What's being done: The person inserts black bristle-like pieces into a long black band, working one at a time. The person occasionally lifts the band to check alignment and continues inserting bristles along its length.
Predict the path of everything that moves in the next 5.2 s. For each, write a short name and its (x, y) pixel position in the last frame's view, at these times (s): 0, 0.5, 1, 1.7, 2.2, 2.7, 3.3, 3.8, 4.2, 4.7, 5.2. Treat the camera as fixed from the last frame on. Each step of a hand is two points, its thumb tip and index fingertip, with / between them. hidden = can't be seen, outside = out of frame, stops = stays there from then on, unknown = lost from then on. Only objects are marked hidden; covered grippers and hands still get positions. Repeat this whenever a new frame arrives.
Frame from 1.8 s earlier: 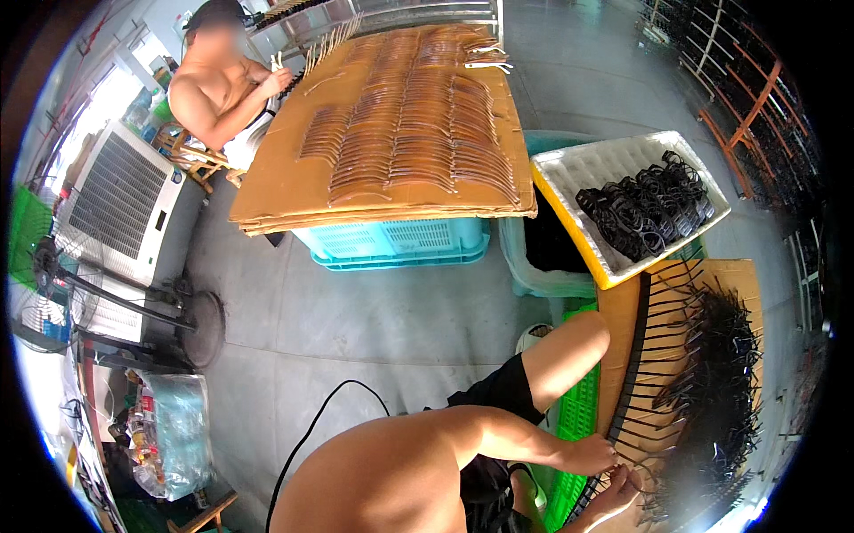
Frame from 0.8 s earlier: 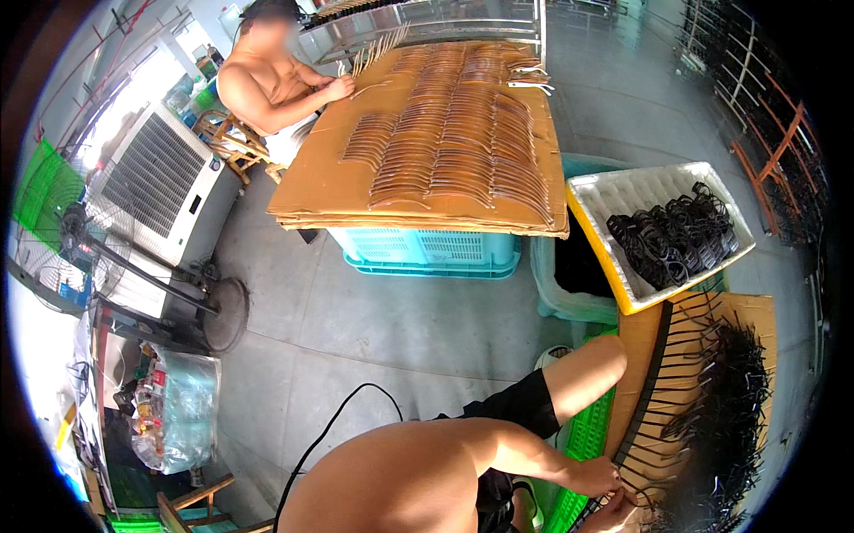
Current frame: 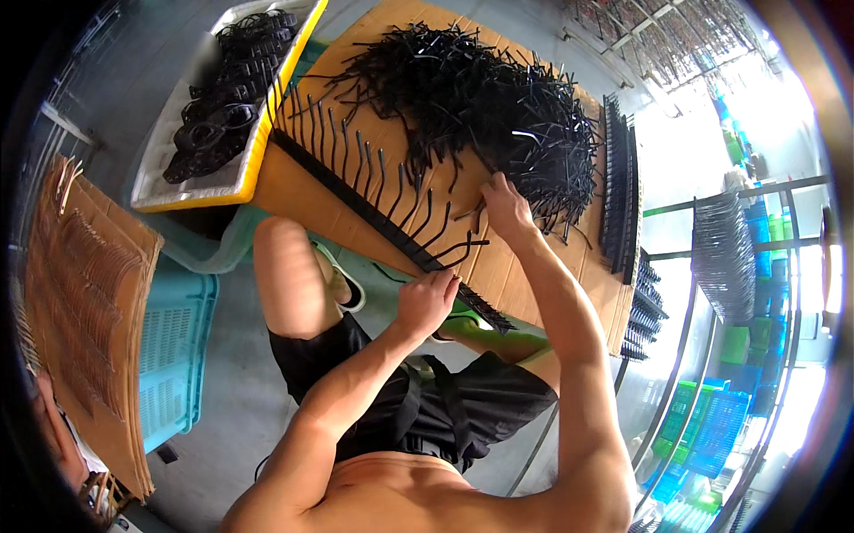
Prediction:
pair of curved black plastic pieces: (478, 211) (477, 216) (513, 242) (463, 251) (486, 257) (469, 256) hidden hidden hidden hidden hidden
curved black plastic piece: hidden hidden hidden hidden hidden hidden (542, 247) (484, 233) stops
left hand: (456, 281)/(450, 275) (455, 279)/(447, 273) (452, 278)/(446, 272) (448, 280)/(448, 272) (439, 257)/(433, 247) (433, 257)/(430, 251) (444, 263)/(435, 254) (436, 260)/(433, 257) stops
right hand: (491, 201)/(486, 190) (492, 221)/(493, 210) (491, 251)/(489, 248) (454, 277)/(460, 272) (482, 256)/(479, 253) (445, 253)/(439, 249) (538, 267)/(539, 268) (459, 237)/(458, 237) (447, 246)/(451, 245) stops

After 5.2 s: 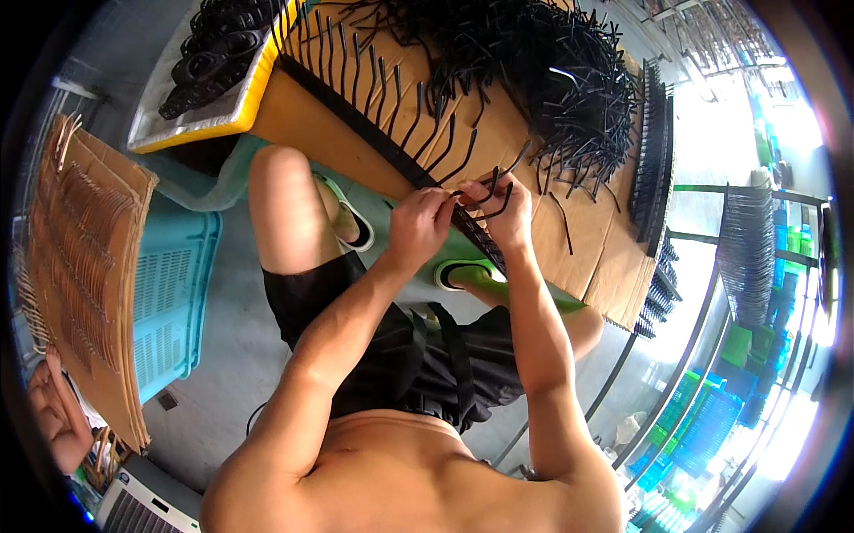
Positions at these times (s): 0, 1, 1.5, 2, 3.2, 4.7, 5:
long black slotted band: (398, 156) (389, 153) (402, 164) (414, 173) stops
curved black plastic piece: (564, 221) (564, 221) (564, 221) (599, 239) (641, 265) stops
curved black plastic piece: (507, 171) (486, 200) hidden hidden hidden hidden hidden
pair of curved black plastic pieces: hidden hidden hidden hidden (573, 211) (536, 225) (538, 225)
left hand: (452, 197)/(448, 196) (445, 200)/(443, 192) (436, 195)/(429, 186) (457, 229)/(455, 220) (480, 225)/(473, 218) (490, 239)/(487, 235) (490, 238)/(486, 236)
right hand: (464, 183)/(469, 186) (450, 219)/(452, 192) (505, 215)/(511, 182) (576, 263)/(581, 255) (546, 207)/(546, 205) (508, 230)/(507, 227) (507, 229)/(507, 226)

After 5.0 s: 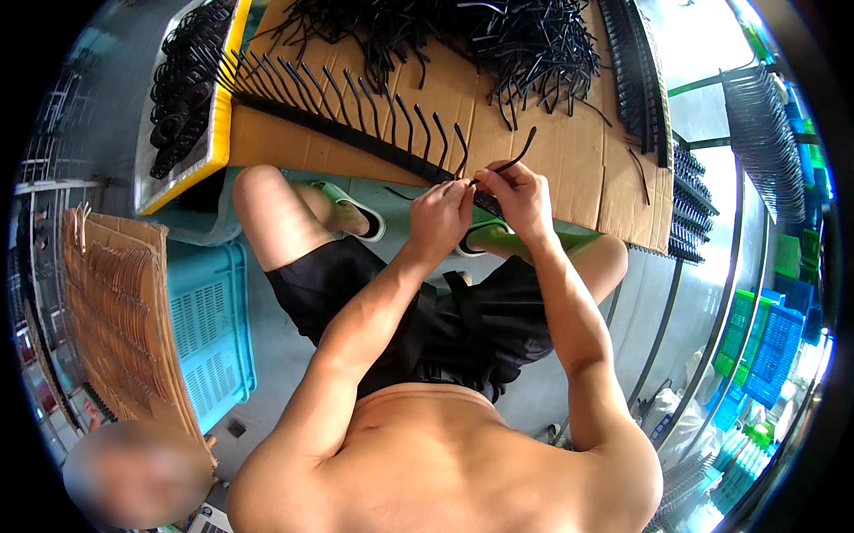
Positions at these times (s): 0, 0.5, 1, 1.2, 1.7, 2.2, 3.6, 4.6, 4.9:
long black slotted band: (374, 144) (366, 142) (359, 139) (372, 144) (368, 112) (365, 107) (344, 112) stops
handful of curved black plastic pieces: hidden hidden hidden hidden (392, 58) (448, 100) (458, 100) stops
pair of curved black plastic pieces: hidden hidden hidden hidden hidden hidden hidden (446, 93) (465, 107)
left hand: (470, 188)/(466, 188) (473, 190)/(469, 187) (473, 194)/(466, 191) (480, 195)/(472, 191) (471, 188)/(463, 185) (459, 164)/(453, 165) (437, 179)/(427, 168) (432, 173)/(422, 165) (432, 172)/(423, 165)
right hand: (481, 173)/(483, 171) (484, 178)/(485, 175) (480, 190)/(481, 181) (497, 114)/(481, 98) (416, 82)/(394, 67) (470, 113)/(477, 101) (467, 150)/(472, 134) (450, 111)/(458, 108) (453, 137)/(464, 137)

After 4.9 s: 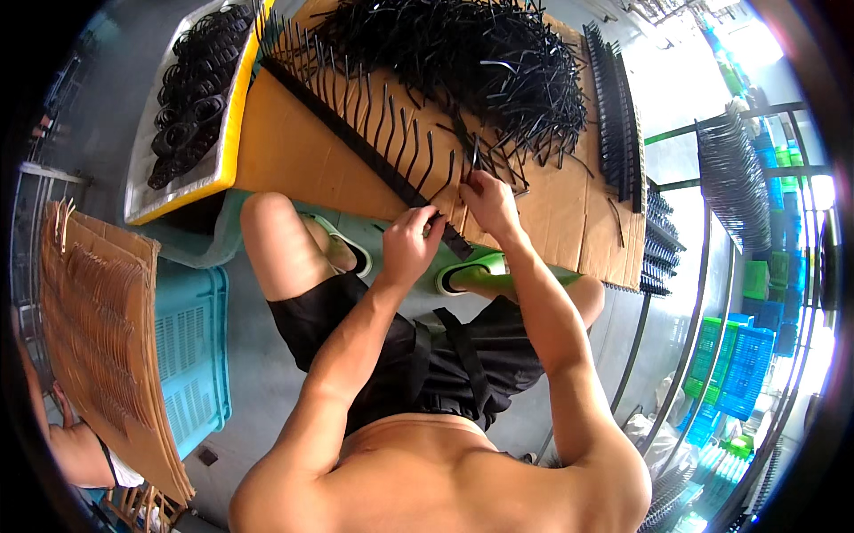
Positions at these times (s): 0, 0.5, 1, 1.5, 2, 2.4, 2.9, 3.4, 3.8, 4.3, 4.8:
pair of curved black plastic pieces: (474, 160) (482, 191) (483, 198) (462, 189) (495, 210) hidden hidden hidden hidden hidden hidden
pair of curved black plastic pieces: hidden hidden hidden hidden hidden hidden (496, 208) (496, 199) (487, 200) (462, 196) (503, 214)
left hand: (441, 218)/(433, 211) (436, 216)/(437, 208) (437, 217)/(436, 207) (435, 219)/(434, 210) (449, 228)/(446, 220) (437, 218)/(429, 213) (448, 225)/(439, 218) (445, 221)/(434, 213) (443, 220)/(439, 214) (439, 221)/(436, 215) (453, 232)/(452, 222)
right hand: (461, 187)/(470, 187) (453, 208)/(455, 204) (453, 211)/(456, 208) (444, 212)/(449, 209) (465, 216)/(467, 214) (478, 192)/(479, 183) (506, 187)/(506, 179) (488, 221)/(494, 218) (463, 211)/(465, 209) (452, 216)/(455, 212) (470, 220)/(473, 218)

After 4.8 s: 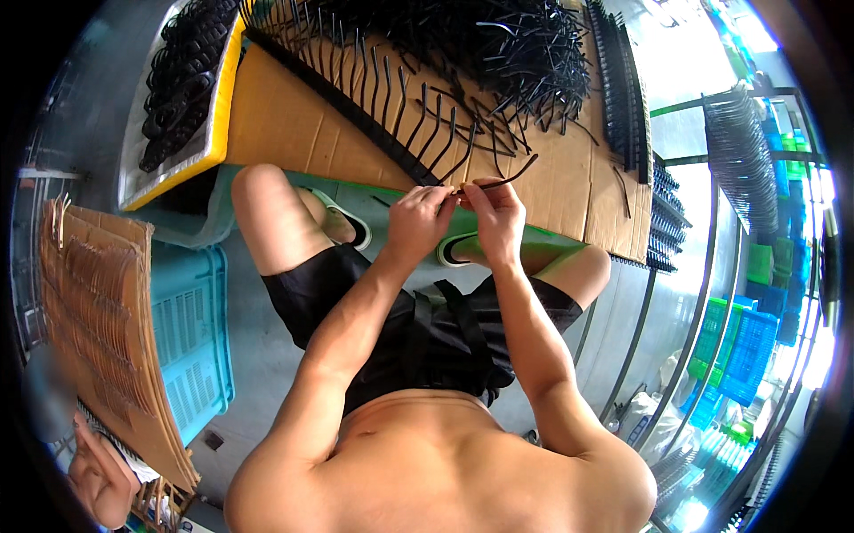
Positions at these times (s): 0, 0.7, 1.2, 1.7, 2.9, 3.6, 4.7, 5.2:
long black slotted band: (354, 116) (360, 105) (466, 171) (476, 200) (692, 196) hidden hidden hidden
long black slotted band: (612, 85) (612, 85) (612, 85) (612, 85) (615, 84) (675, 83) (458, 182) (458, 180)
handful of curved black plastic pieces: (483, 120) (483, 120) (483, 120) (483, 120) (483, 120) hidden (465, 120) (440, 107)
left hand: (452, 198)/(451, 188) (336, 160)/(330, 163) (325, 100)/(323, 93) (244, 165)/(240, 157) (587, 139)/(586, 121) (588, 174)/(601, 140) (323, 155)/(331, 150) (343, 143)/(336, 137)
right hand: (470, 185)/(473, 183) (483, 202)/(484, 197) (566, 243)/(561, 244) (439, 188)/(426, 183) (714, 210)/(711, 209) (659, 121)/(627, 105) (498, 146)/(496, 143) (458, 123)/(461, 119)

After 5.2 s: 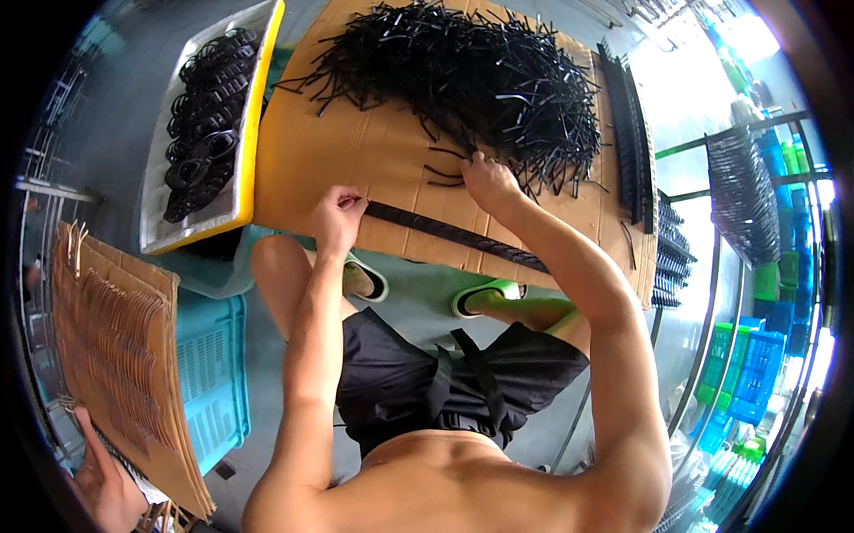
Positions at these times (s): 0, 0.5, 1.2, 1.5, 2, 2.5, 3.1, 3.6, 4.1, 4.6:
long black slotted band: (474, 240) (472, 241) (470, 240) (470, 238) (480, 243) (478, 242) (484, 247) (481, 242) (457, 231) (449, 229)
handful of curved black plastic pieces: (456, 163) (464, 143) (403, 150) (401, 155) (420, 154) (408, 158) (433, 159) (415, 166) hidden hidden
left hand: (364, 199)/(356, 192) (368, 196)/(361, 196) (368, 194)/(363, 191) (367, 196)/(363, 190) (375, 201)/(367, 198) (380, 201)/(377, 201) (395, 203)/(389, 202) (392, 203)/(388, 205) (382, 199)/(372, 196) (375, 191)/(370, 189)
right hand: (474, 180)/(477, 176) (476, 169)/(480, 166) (376, 171)/(382, 172) (372, 177)/(381, 179) (385, 178)/(389, 174) (385, 181)/(386, 179) (403, 179)/(403, 176) (392, 191)/(393, 184) (492, 189)/(500, 174) (504, 190)/(502, 186)

